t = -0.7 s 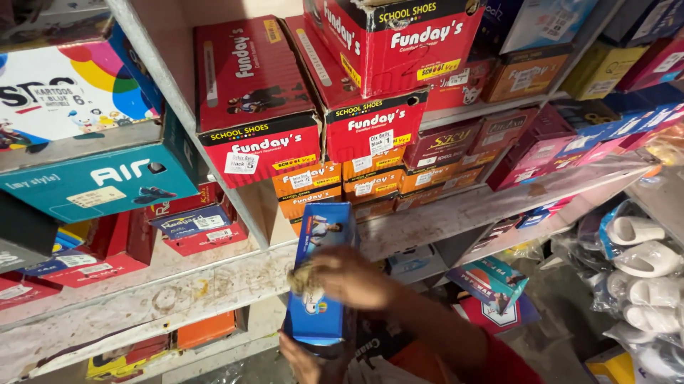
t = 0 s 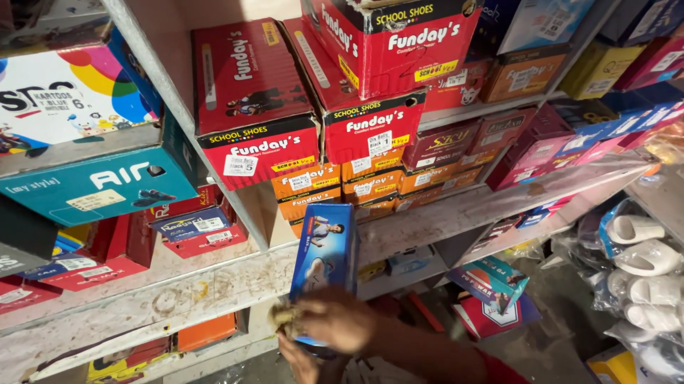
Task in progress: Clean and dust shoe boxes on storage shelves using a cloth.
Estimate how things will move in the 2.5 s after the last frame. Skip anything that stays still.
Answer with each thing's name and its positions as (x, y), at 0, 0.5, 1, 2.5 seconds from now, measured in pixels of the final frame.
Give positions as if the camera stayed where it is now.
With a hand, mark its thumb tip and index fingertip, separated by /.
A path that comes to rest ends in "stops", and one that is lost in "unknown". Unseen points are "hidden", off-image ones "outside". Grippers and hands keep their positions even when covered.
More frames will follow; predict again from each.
blue shoe box: (323, 272) (314, 282) (304, 296) hidden
beige dusting cloth: (283, 317) (316, 240) (318, 237) (321, 259)
left hand: (350, 343)/(277, 336) (337, 347)/(262, 342) (295, 350)/(251, 368) unknown
right hand: (303, 326)/(292, 319) (326, 274)/(324, 256) (323, 260)/(318, 246) (325, 284)/(318, 268)

